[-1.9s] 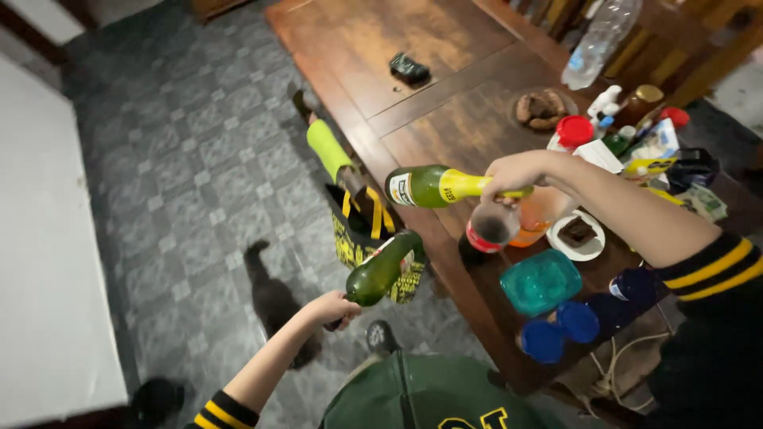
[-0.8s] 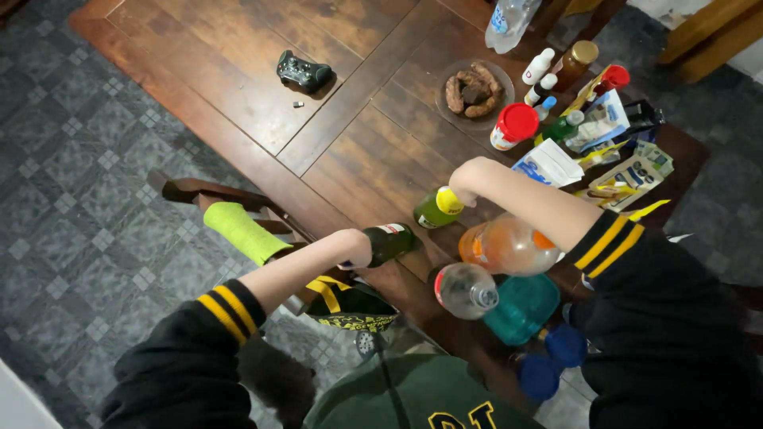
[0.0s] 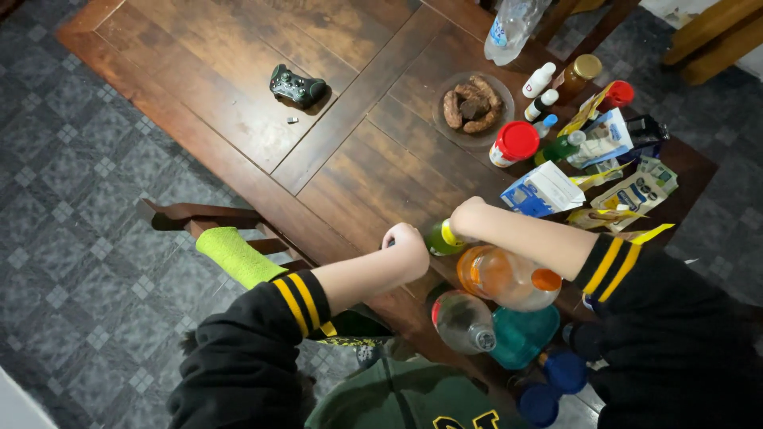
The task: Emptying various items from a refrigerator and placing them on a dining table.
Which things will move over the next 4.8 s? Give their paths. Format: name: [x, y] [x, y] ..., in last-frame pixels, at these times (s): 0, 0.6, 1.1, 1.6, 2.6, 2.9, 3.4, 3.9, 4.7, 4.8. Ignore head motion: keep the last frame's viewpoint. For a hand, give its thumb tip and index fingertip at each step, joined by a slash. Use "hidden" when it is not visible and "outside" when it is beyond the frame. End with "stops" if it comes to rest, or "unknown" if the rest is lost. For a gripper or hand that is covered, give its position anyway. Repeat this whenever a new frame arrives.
green wine bottle with dark cap: [391, 242] [387, 266] [382, 295] [382, 295] hidden hidden hidden hidden hidden hidden
green bottle with yellow foil neck: [445, 236] [445, 233] [434, 273] [434, 273] hidden hidden hidden hidden hidden hidden
left hand: [394, 270]/[396, 260] [416, 248]/[413, 242] [343, 355]/[338, 337] outside outside outside unknown
right hand: [476, 241]/[473, 232] [467, 238]/[473, 227] [549, 334]/[548, 291] outside outside outside outside outside outside outside

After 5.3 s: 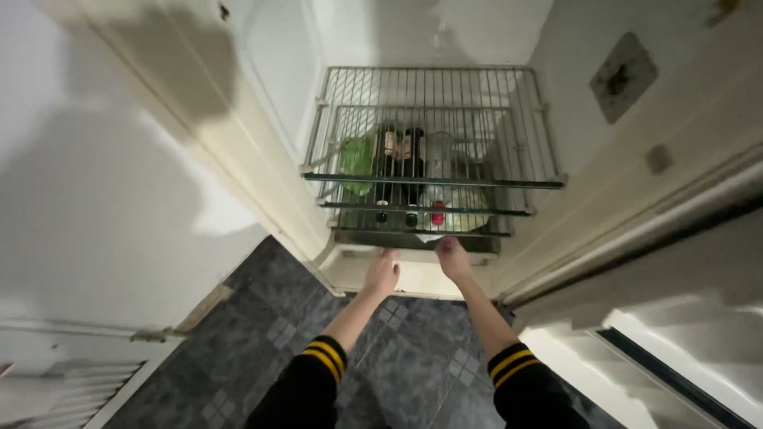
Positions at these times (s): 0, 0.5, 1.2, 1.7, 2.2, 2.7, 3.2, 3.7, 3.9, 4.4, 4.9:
dark Fernet bottle with peach label: [412, 167] [413, 163] [410, 200] [406, 238] [403, 275] [389, 344] outside hidden hidden hidden hidden
clear vodka bottle with red cap: [439, 173] [441, 165] [441, 199] [445, 230] [462, 271] [589, 402] outside hidden hidden hidden hidden
left hand: [396, 266]/[398, 255] [418, 208]/[410, 206] [422, 235]/[413, 242] [416, 271]/[405, 282] [395, 328]/[383, 333] [346, 423]/[332, 424] outside outside unknown
right hand: [437, 245]/[442, 242] [432, 210]/[436, 214] [431, 235]/[437, 237] [437, 267]/[440, 271] [464, 329]/[468, 337] outside outside unknown

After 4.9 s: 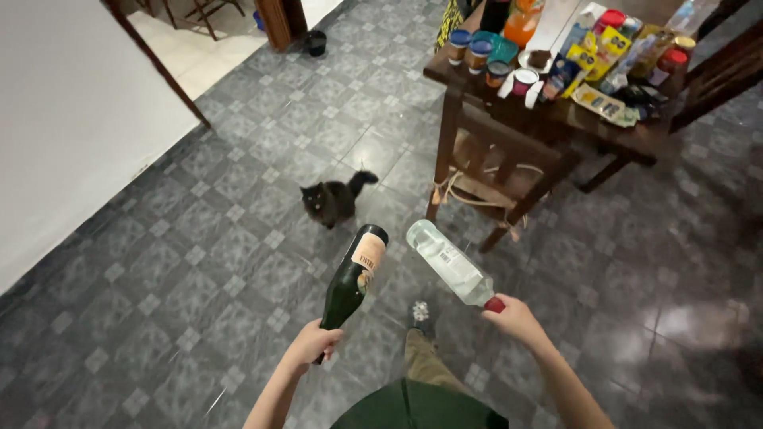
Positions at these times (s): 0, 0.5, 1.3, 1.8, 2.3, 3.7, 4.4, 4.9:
dark Fernet bottle with peach label: [355, 276] [351, 162] [366, 37] outside outside outside outside outside
clear vodka bottle with red cap: [452, 265] [437, 112] [435, 20] outside outside outside outside outside
left hand: [341, 332]/[334, 335] [348, 198]/[342, 200] [347, 47]/[342, 48] [385, 1]/[378, 1] outside outside outside outside
right hand: [484, 313]/[486, 306] [478, 135]/[481, 134] [458, 28]/[465, 31] [469, 1]/[479, 3] outside outside outside outside

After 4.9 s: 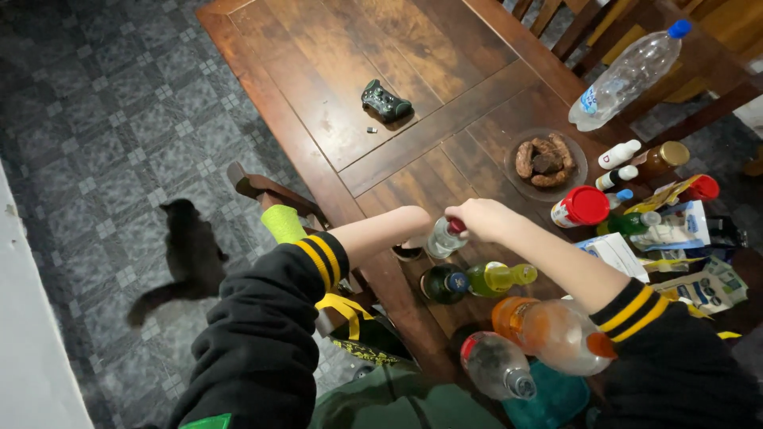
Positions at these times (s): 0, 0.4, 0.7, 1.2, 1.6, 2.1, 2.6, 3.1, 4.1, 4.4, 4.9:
clear vodka bottle with red cap: [446, 237] [455, 243] [458, 250] [447, 260] [447, 260] hidden hidden hidden hidden hidden hidden
left hand: [407, 246]/[404, 249] [429, 240]/[423, 238] [429, 257]/[433, 236] [353, 301]/[368, 284] [400, 409]/[408, 407] outside outside outside unknown
right hand: [461, 238]/[454, 221] [470, 247]/[455, 224] [475, 256]/[460, 230] [569, 326]/[570, 287] outside outside outside outside outside outside outside

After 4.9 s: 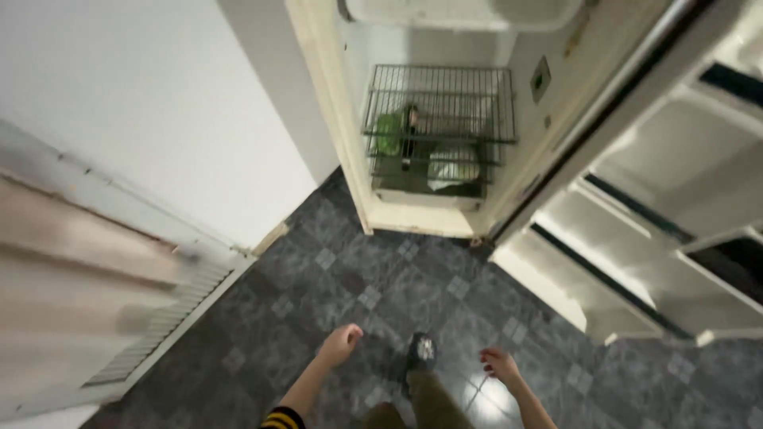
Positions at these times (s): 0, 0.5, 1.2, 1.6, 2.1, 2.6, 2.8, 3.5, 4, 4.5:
dark Fernet bottle with peach label: [409, 131] [409, 131] [421, 139] [417, 159] [411, 177] [411, 189] [410, 195] [393, 235] [318, 345] outside
plastic bag of lettuce: [453, 166] [453, 166] [453, 166] [473, 163] [469, 177] [468, 178] [464, 191] [475, 214] [413, 238] [266, 358]
left hand: [364, 335]/[363, 333] [411, 196]/[411, 190] [424, 167]/[416, 172] [418, 189]/[410, 191] [409, 205]/[401, 206] [405, 220]/[399, 221] [403, 227]/[398, 229] [389, 273]/[384, 276] [345, 385]/[344, 400] outside
right hand: [483, 353]/[479, 351] [466, 219]/[463, 220] [459, 206]/[457, 206] [473, 185]/[473, 186] [470, 197]/[473, 202] [467, 193]/[466, 194] [467, 205]/[466, 203] [484, 240]/[480, 238] [435, 245]/[428, 241] [296, 345]/[289, 338]

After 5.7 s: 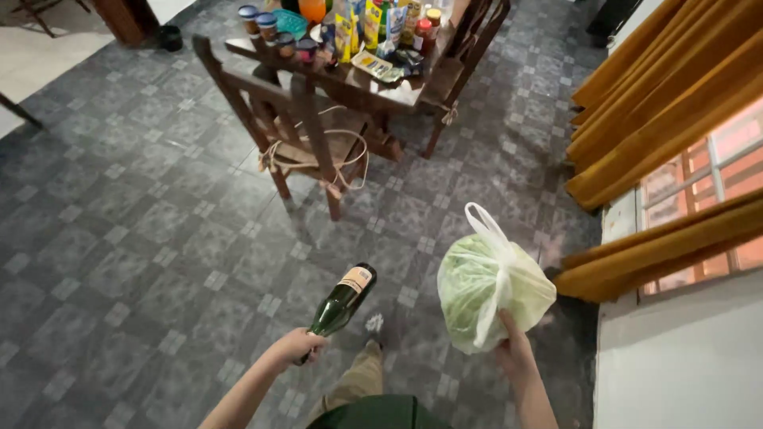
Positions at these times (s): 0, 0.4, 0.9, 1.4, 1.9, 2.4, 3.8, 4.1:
dark Fernet bottle with peach label: [342, 300] [394, 190] [480, 57] outside outside outside [442, 6] outside
plastic bag of lettuce: [492, 290] [514, 204] [564, 114] [582, 30] outside outside outside outside
left hand: [327, 341]/[318, 347] [375, 218]/[367, 220] [460, 82]/[453, 83] outside outside outside [451, 16]/[451, 12] [447, 7]/[446, 5]
right hand: [504, 312]/[501, 302] [522, 218]/[519, 215] [571, 127]/[568, 127] [593, 37]/[587, 41] outside outside outside outside

